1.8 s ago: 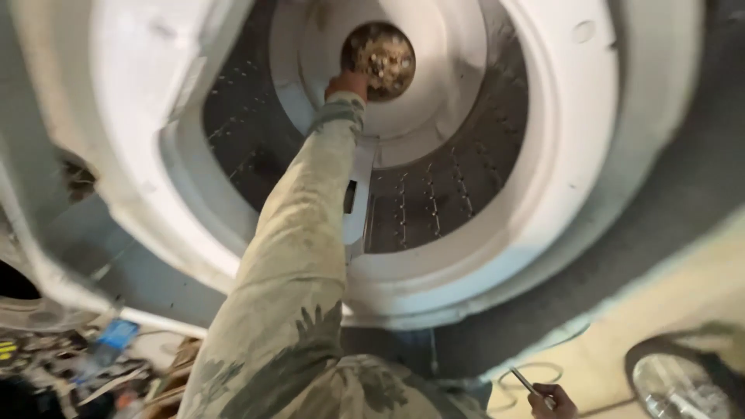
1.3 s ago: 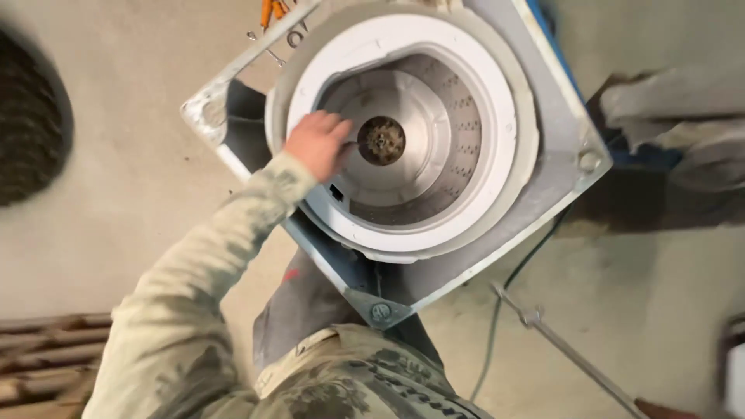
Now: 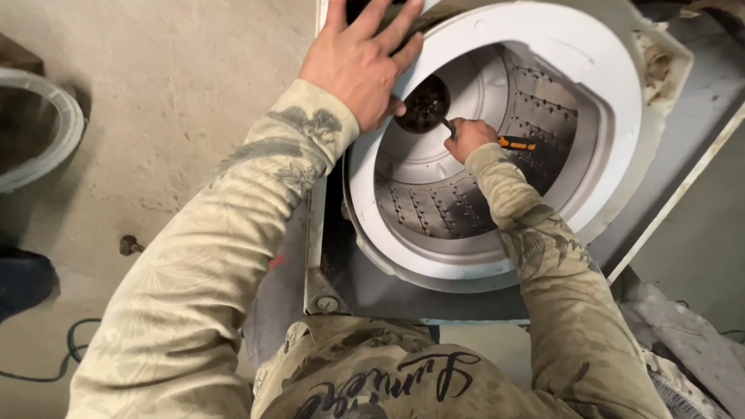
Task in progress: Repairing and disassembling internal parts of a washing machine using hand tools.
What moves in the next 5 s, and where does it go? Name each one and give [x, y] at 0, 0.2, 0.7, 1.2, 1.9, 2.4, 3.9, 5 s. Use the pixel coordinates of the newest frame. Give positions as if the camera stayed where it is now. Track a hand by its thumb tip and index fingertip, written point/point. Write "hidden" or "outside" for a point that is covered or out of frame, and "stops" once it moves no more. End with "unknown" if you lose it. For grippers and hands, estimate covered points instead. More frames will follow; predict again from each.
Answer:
ratchet wrench with orange and black handle: [491, 140] [487, 141] [488, 129] [459, 124] [433, 130] [465, 98] [430, 112] [423, 106]
left hand: [395, 111]/[414, 33] [396, 107]/[412, 28] [399, 109]/[413, 29] [399, 110]/[412, 31] [398, 103]/[412, 38] [396, 106]/[409, 38] [394, 111]/[399, 48] [396, 109]/[395, 46]
right hand: [448, 142]/[455, 130] [446, 145]/[453, 132] [446, 144]/[449, 132] [446, 137]/[454, 121] [452, 123]/[457, 108] [442, 121]/[465, 104] [463, 119]/[464, 113] [444, 124]/[434, 120]

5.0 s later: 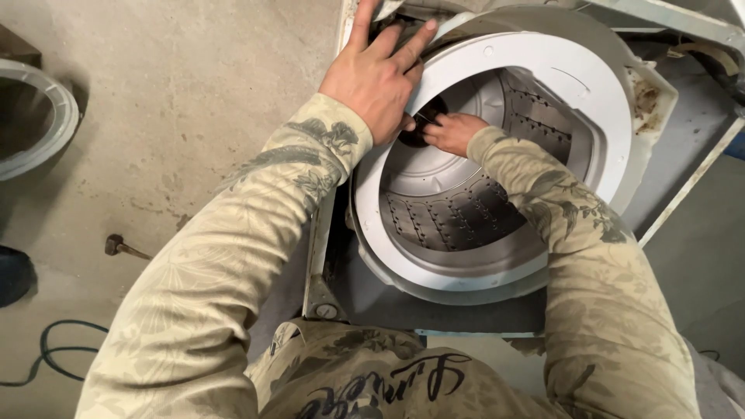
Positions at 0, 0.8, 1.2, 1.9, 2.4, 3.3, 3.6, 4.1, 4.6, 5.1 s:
ratchet wrench with orange and black handle: [424, 120] [457, 163] [424, 151] [452, 119] [437, 119] [442, 170] [424, 125] [421, 160] [463, 115] [482, 148]
left hand: [404, 122]/[407, 61] [400, 125]/[404, 69] [403, 124]/[404, 69] [401, 129]/[402, 77] [401, 122]/[403, 69] stops
right hand: [443, 139]/[434, 134] [438, 146]/[459, 141] [435, 133]/[436, 138] [457, 126]/[449, 131] [439, 145]/[440, 133] [432, 146]/[450, 143] [449, 125]/[438, 135] [442, 158]/[441, 134] [440, 147]/[441, 139] [438, 156]/[459, 141]

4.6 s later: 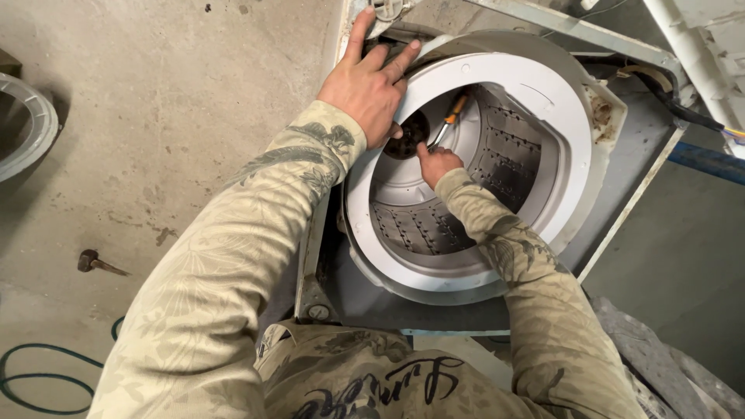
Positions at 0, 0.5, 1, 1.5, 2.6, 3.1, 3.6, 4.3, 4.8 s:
ratchet wrench with orange and black handle: [445, 128] [463, 159] [406, 142] [409, 143] [433, 181] [396, 167] [400, 156] [441, 128] [450, 127]
right hand: [424, 158]/[424, 151] [422, 167]/[442, 152] [432, 140]/[421, 145] [411, 152]/[431, 144] [415, 162]/[436, 162] [418, 146]/[419, 140] [420, 157]/[419, 150] [422, 172]/[432, 127] [446, 149]/[443, 143]

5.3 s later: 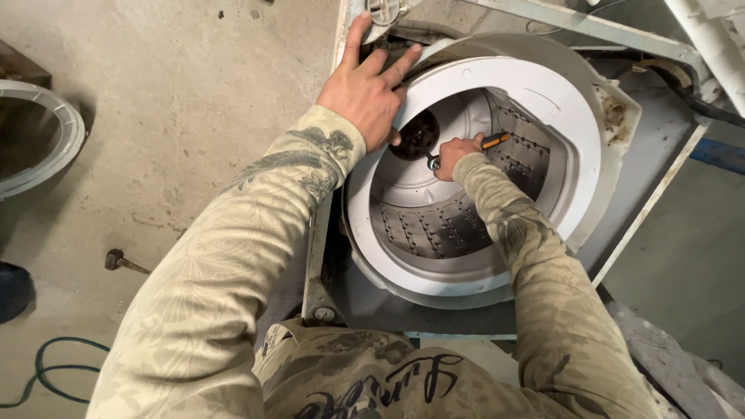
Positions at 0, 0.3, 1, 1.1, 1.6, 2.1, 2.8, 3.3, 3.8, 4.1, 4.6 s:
ratchet wrench with orange and black handle: [471, 148] [469, 158] [469, 153] [474, 149] [472, 167] [481, 184] [481, 183] [481, 181] [480, 175] [479, 156] [446, 166]
left hand: [390, 140]/[392, 92] [388, 138]/[393, 91] [438, 112]/[462, 73] [451, 105]/[453, 50] [466, 96]/[461, 57] [468, 101]/[465, 59] [456, 100]/[457, 97] [456, 98]/[456, 97] unknown
right hand: [443, 171]/[451, 165] [434, 174]/[446, 172] [430, 171]/[443, 160] [425, 163]/[440, 157] [430, 162]/[443, 163] [447, 168]/[459, 162] [442, 179]/[447, 166] stops

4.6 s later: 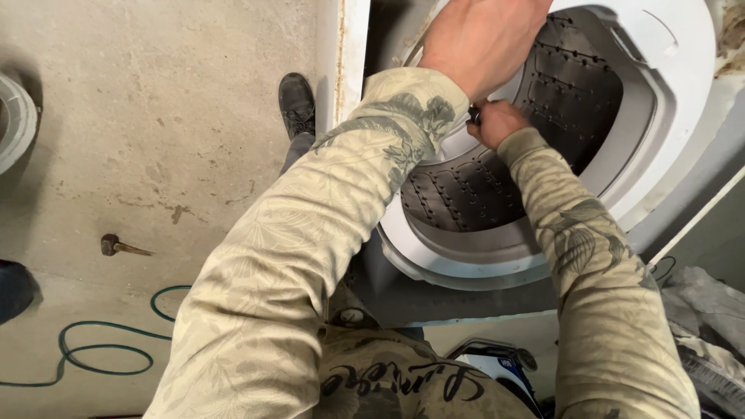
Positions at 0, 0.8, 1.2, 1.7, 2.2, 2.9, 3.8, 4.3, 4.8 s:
ratchet wrench with orange and black handle: [476, 115] [478, 117] [472, 116] [518, 131] [531, 117] [482, 112] [521, 125] [473, 121] [470, 128]
right hand: [472, 130]/[479, 115] [469, 116]/[476, 99] [461, 135]/[477, 115] [489, 113]/[483, 125] [482, 131]/[504, 112] [477, 106]/[481, 110] [467, 138]/[493, 119] [489, 111]/[476, 112] [466, 115]/[483, 98]

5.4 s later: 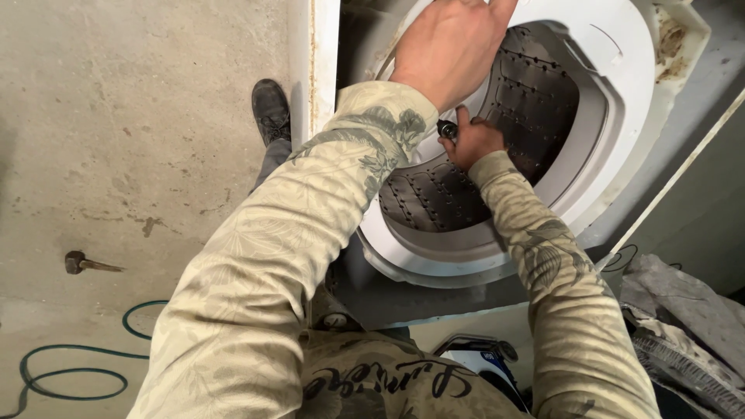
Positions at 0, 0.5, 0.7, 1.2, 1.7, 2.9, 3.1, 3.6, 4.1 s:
ratchet wrench with orange and black handle: [449, 130] [445, 120] [446, 118] [452, 121] [450, 127] [434, 132] [482, 112] [477, 140] hidden
right hand: [442, 141]/[460, 120] [445, 109]/[447, 111] [443, 115]/[457, 98] [439, 141]/[453, 117] [436, 128]/[455, 138] [422, 125]/[432, 115] [444, 142]/[442, 125] [434, 135]/[438, 121] [425, 112]/[430, 119]

